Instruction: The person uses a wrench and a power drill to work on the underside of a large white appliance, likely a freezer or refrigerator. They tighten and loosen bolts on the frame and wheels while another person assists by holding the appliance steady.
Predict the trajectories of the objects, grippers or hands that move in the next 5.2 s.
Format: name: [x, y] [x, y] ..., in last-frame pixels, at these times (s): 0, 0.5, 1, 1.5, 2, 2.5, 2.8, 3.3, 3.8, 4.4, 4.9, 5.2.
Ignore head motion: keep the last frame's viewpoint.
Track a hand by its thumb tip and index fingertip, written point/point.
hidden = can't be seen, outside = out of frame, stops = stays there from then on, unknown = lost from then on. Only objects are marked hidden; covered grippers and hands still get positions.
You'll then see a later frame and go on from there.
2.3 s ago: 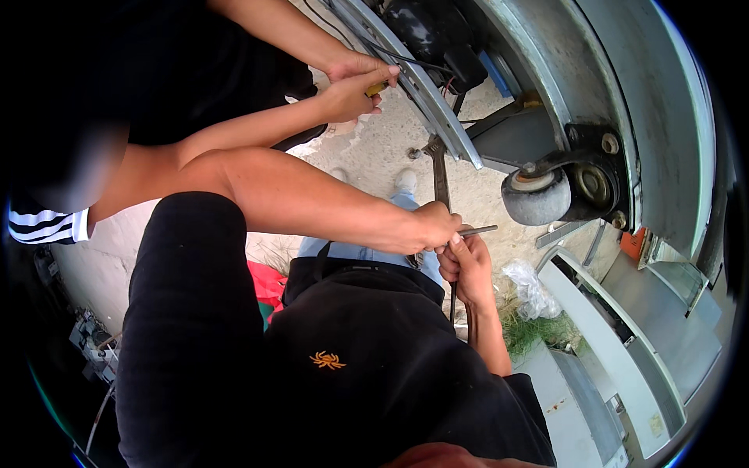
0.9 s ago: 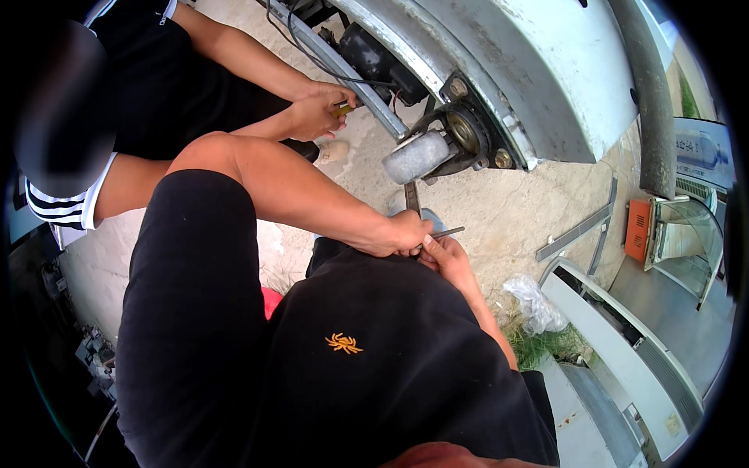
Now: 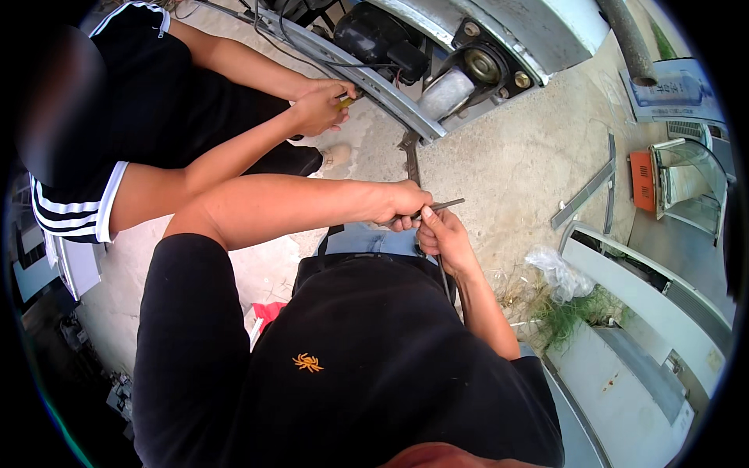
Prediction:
long flat metal wrench: [413, 170] [413, 169] [408, 175] [418, 172] [419, 173] [424, 174] [432, 183] [417, 181] [414, 180] stops
T-handle socket wrench: [435, 246] [435, 243] [424, 226] [443, 228] [448, 227] [458, 225] [463, 222] [448, 241] [440, 252] [441, 247] [445, 245] [434, 249]
left hand: [430, 202]/[424, 219] [430, 196]/[420, 223] [420, 204]/[412, 224] [438, 201]/[428, 227] [443, 199]/[432, 226] [450, 199]/[442, 225] [456, 197]/[449, 224] [440, 209]/[430, 234] [432, 211]/[423, 237] [431, 196]/[423, 231] [436, 191]/[425, 227] [429, 192]/[415, 227]
right hand: [427, 208]/[424, 227] [432, 200]/[426, 216] [428, 201]/[428, 210] [444, 200]/[440, 211] [448, 199]/[445, 210] [454, 198]/[451, 213] [458, 195]/[455, 216] [443, 206]/[436, 228] [441, 208]/[427, 219] [433, 206]/[429, 217] [436, 204]/[431, 218] [426, 205]/[422, 215]

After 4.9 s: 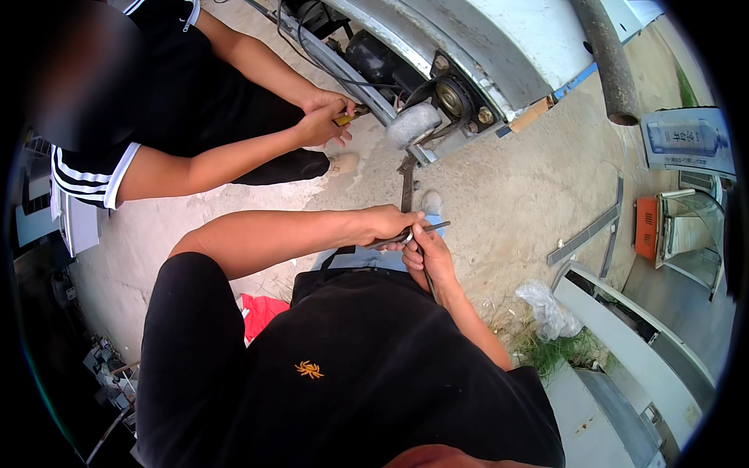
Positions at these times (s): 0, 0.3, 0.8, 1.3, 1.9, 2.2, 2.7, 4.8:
long flat metal wrench: [406, 193] [404, 194] [404, 193] [403, 204] [403, 208] [406, 211] [413, 203] [383, 247]
T-handle socket wrench: [424, 264] [413, 267] [416, 262] [413, 272] [414, 275] [423, 276] [434, 272] [379, 317]
left hand: [423, 212]/[407, 245] [417, 212]/[399, 243] [426, 219]/[402, 245] [426, 249]/[409, 252] [418, 252]/[392, 253] [430, 255]/[406, 262] [440, 255]/[431, 257] [377, 301]/[370, 307]
right hand: [420, 224]/[413, 237] [411, 224]/[405, 233] [437, 214]/[425, 219] [447, 213]/[442, 236] [448, 212]/[444, 236] [452, 212]/[450, 236] [455, 212]/[456, 234] [383, 270]/[383, 259]

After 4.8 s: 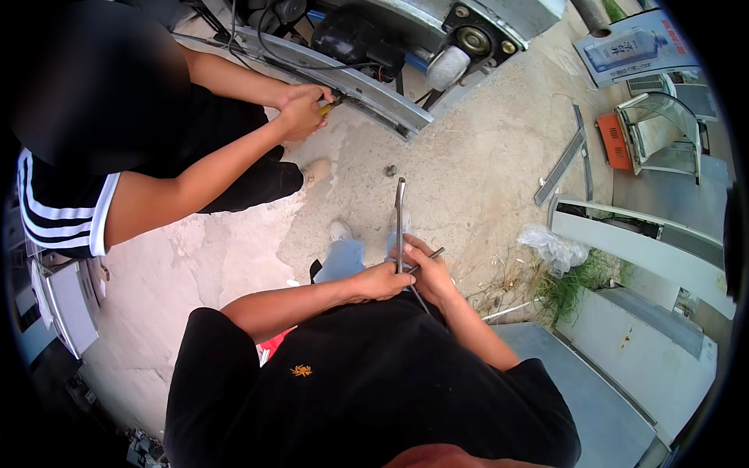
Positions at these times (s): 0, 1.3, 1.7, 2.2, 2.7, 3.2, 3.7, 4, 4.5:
long flat metal wrench: [399, 225] [406, 284] [405, 274] [363, 214] [271, 145] [181, 98] [168, 55] [171, 35] [160, 39]
T-handle socket wrench: [419, 295] [388, 332] [387, 329] [378, 278] [297, 213] [200, 144] [182, 76] [172, 55] [142, 71]
left hand: [411, 280]/[406, 289] [381, 112]/[383, 115] [367, 147]/[365, 152] [256, 156]/[261, 161] [230, 215]/[237, 210] [133, 147]/[144, 145] [111, 97]/[119, 98] [127, 46]/[135, 47] [130, 50]/[137, 50]
right hand: [408, 247]/[401, 239] [412, 290]/[399, 285] [406, 283]/[395, 278] [365, 227]/[354, 229] [274, 156]/[268, 162] [181, 100]/[180, 109] [168, 56]/[167, 65] [169, 37]/[170, 46] [153, 46]/[156, 49]

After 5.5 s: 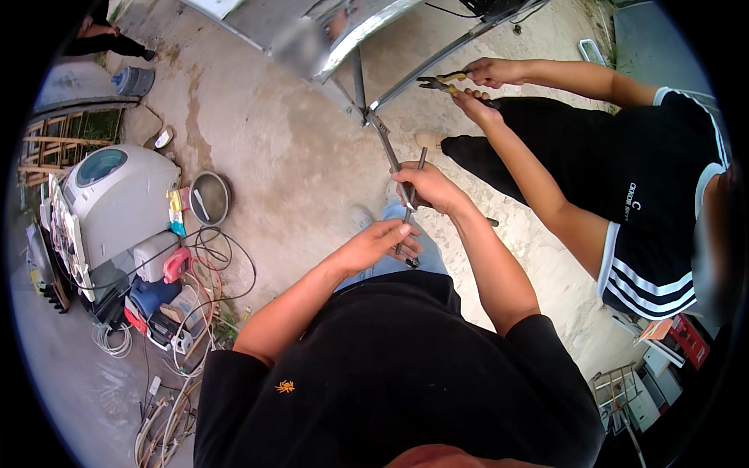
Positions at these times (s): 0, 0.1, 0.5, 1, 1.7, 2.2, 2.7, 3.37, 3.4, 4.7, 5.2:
long flat metal wrench: [390, 157] [388, 151] [389, 137] [381, 141] [382, 143] [380, 142] [382, 143] [377, 140] [377, 140] [381, 116] [383, 112]
T-handle socket wrench: [433, 204] [433, 199] [435, 179] [422, 191] [411, 218] [407, 217] [406, 222] [403, 217] [404, 217] [429, 197] [428, 195]
left hand: [406, 224]/[418, 236] [406, 216]/[420, 231] [407, 184]/[422, 208] [384, 180]/[393, 206] [362, 160]/[365, 170] [363, 186]/[359, 187] [395, 202]/[414, 216] [401, 201]/[410, 226] [402, 201]/[411, 225] [427, 215]/[438, 258] [426, 209]/[427, 254]
right hand: [395, 175]/[395, 181] [390, 170]/[392, 178] [389, 150]/[392, 160] [392, 146]/[387, 155] [399, 158]/[383, 147] [397, 152]/[380, 143] [409, 153]/[384, 142] [468, 135]/[474, 124] [454, 141]/[466, 122] [391, 139]/[414, 129] [393, 128]/[419, 122]

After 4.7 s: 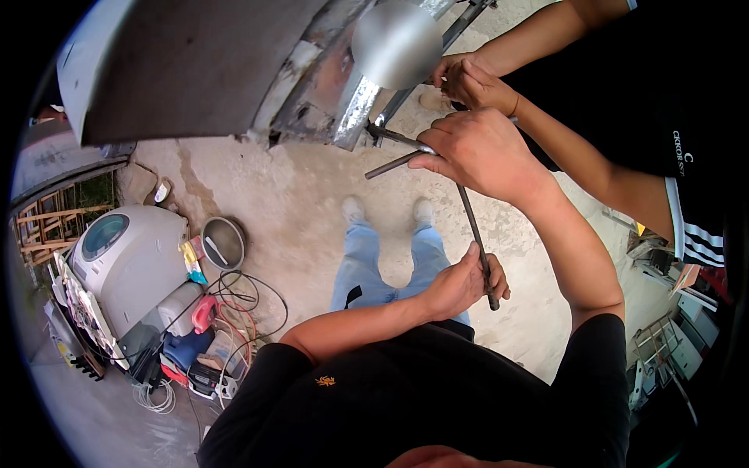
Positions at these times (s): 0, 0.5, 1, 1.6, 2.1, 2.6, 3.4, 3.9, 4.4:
long flat metal wrench: [398, 138] [399, 133] [399, 145] [403, 149] [403, 148] [398, 153] [400, 124] stops
T-handle socket wrench: [473, 225] [472, 222] [448, 239] [453, 243] [433, 243] [418, 249] [463, 210] [466, 205] [467, 203]
left hand: [471, 240]/[490, 284] [469, 235]/[478, 283] [443, 267]/[444, 312] [446, 267]/[450, 321] [422, 273]/[410, 324] [405, 271]/[391, 319] [457, 222]/[462, 276] [462, 218]/[471, 267] [463, 216]/[473, 266]
right hand: [419, 167]/[442, 148] [418, 152]/[445, 138] [401, 176]/[434, 165] [412, 183]/[447, 173] [405, 177]/[446, 177] unknown

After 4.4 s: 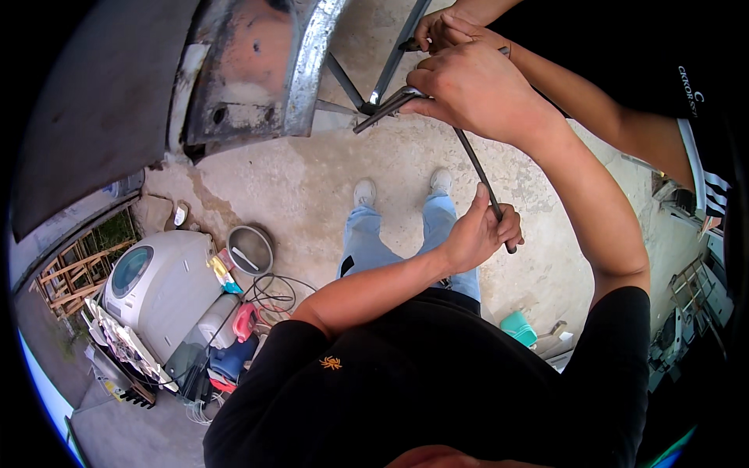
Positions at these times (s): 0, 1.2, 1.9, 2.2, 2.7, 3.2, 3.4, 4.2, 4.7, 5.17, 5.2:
long flat metal wrench: [390, 103] [397, 113] [392, 116] [395, 116] [402, 121] [402, 122] [399, 123] [409, 120] [473, 178] [470, 214] [469, 215]
T-handle socket wrench: [477, 167] [460, 206] [449, 213] [442, 216] [432, 218] [422, 221] [416, 222] [438, 214] [449, 219] [466, 239] [464, 239]
left hand: [477, 181]/[497, 232] [455, 228]/[461, 283] [445, 244]/[443, 298] [431, 248]/[425, 302] [419, 253]/[403, 302] [406, 250]/[384, 296] [399, 248]/[376, 295] [429, 231]/[429, 280] [419, 235]/[417, 232] [350, 125]/[338, 128] [352, 122]/[339, 125]
right hand: [419, 109]/[436, 89] [408, 134]/[442, 122] [403, 144]/[440, 135] [402, 144]/[444, 142] [405, 147]/[447, 151] [407, 150]/[443, 156] [403, 150]/[440, 159] [428, 144]/[462, 145] [480, 203]/[496, 208] [469, 233]/[476, 242] [468, 234]/[475, 243]

